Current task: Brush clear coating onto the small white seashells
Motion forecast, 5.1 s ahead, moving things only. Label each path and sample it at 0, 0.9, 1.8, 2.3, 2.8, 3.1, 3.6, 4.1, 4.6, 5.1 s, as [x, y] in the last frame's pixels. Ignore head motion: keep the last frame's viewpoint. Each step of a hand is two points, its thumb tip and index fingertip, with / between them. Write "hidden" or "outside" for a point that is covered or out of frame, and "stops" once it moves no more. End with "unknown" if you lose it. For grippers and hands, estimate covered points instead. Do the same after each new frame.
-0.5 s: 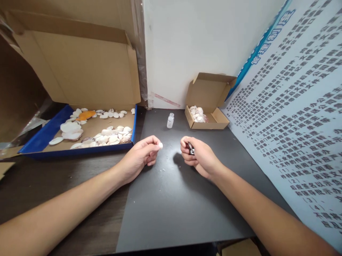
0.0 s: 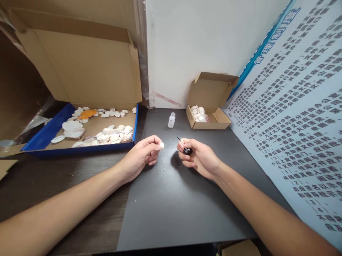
small brush with black cap: [184, 146] [181, 140] [181, 145] [181, 149] [180, 152] stops
right hand: [182, 147]/[186, 150] [177, 142]/[182, 147] [174, 146]/[180, 153] [175, 148]/[178, 157] [173, 151]/[175, 159] stops

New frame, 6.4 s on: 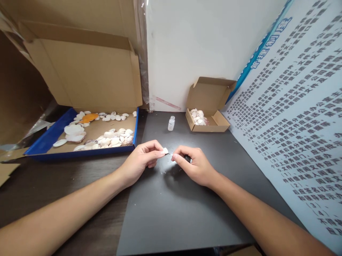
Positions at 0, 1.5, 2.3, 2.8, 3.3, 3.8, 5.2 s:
small brush with black cap: [182, 156] [181, 153] [178, 159] [179, 160] [178, 158] [179, 158] [187, 138]
small white seashell: [166, 151] [164, 151] [107, 133] [72, 122] hidden hidden hidden
left hand: [167, 152]/[160, 156] [167, 152]/[162, 155] [91, 141]/[84, 143] [72, 130]/[72, 134] [60, 148]/[63, 145] [66, 133]/[61, 138] [175, 130]/[167, 124]
right hand: [173, 156]/[174, 164] [173, 154]/[175, 161] [171, 158]/[174, 167] [170, 159]/[173, 168] [169, 159]/[172, 167] [171, 157]/[173, 166] [184, 138]/[183, 142]

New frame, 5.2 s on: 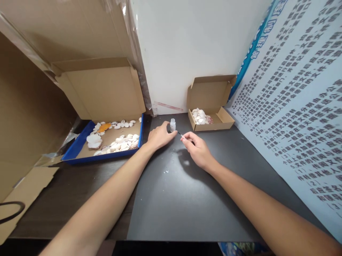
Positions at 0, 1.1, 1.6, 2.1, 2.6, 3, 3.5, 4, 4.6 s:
small clear coating bottle: [173, 126] [172, 144] [173, 145] [173, 149] [174, 148] [174, 147] stops
left hand: [176, 131]/[170, 126] [172, 148]/[169, 148] [173, 150]/[169, 151] [172, 154]/[168, 154] [170, 152]/[168, 153] [169, 152]/[169, 153] [171, 152]/[169, 153] stops
right hand: [183, 138]/[183, 143] [190, 143]/[190, 145] [187, 145]/[187, 144] [187, 137]/[184, 135] [187, 138]/[184, 136] [186, 138]/[184, 136] [185, 138]/[187, 137] [184, 140]/[187, 139] [185, 140]/[184, 141]

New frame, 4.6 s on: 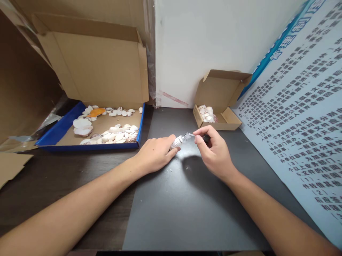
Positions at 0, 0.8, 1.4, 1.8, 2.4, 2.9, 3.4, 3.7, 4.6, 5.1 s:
small brush with black cap: [200, 137] [202, 139] [204, 138] [204, 142] [199, 148] [199, 144] [198, 139] [199, 137] [194, 141] [184, 146]
small clear coating bottle: [179, 142] [182, 142] [184, 145] [186, 149] [185, 149] [182, 147] [175, 137] [172, 124] [174, 121] [174, 121]
small white seashell: hidden hidden hidden hidden hidden hidden hidden hidden [164, 141] [167, 149]
left hand: [179, 148]/[171, 150] [178, 149]/[172, 150] [178, 150]/[173, 151] [179, 153]/[174, 152] [179, 152]/[175, 152] [178, 151]/[175, 152] [177, 145]/[171, 143] [175, 131]/[171, 132] [165, 145]/[169, 139] [173, 152]/[170, 151]
right hand: [196, 137]/[194, 137] [199, 142]/[198, 139] [201, 141]/[205, 138] [200, 146]/[203, 141] [196, 145]/[204, 141] [199, 141]/[206, 138] [199, 138]/[204, 136] [200, 137]/[204, 135] [193, 139]/[193, 137] [182, 148]/[181, 145]

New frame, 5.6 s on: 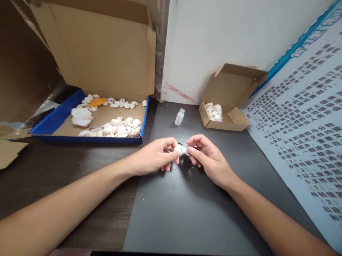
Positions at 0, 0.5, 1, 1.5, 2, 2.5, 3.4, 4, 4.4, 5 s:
right hand: [189, 148]/[187, 146] [189, 148]/[186, 148] [189, 149]/[185, 150] [190, 147]/[187, 149] [191, 151]/[186, 151] [193, 150]/[189, 151] [195, 151]/[192, 152] [194, 150]/[189, 151] [192, 152]/[188, 152] [195, 149]/[191, 150]

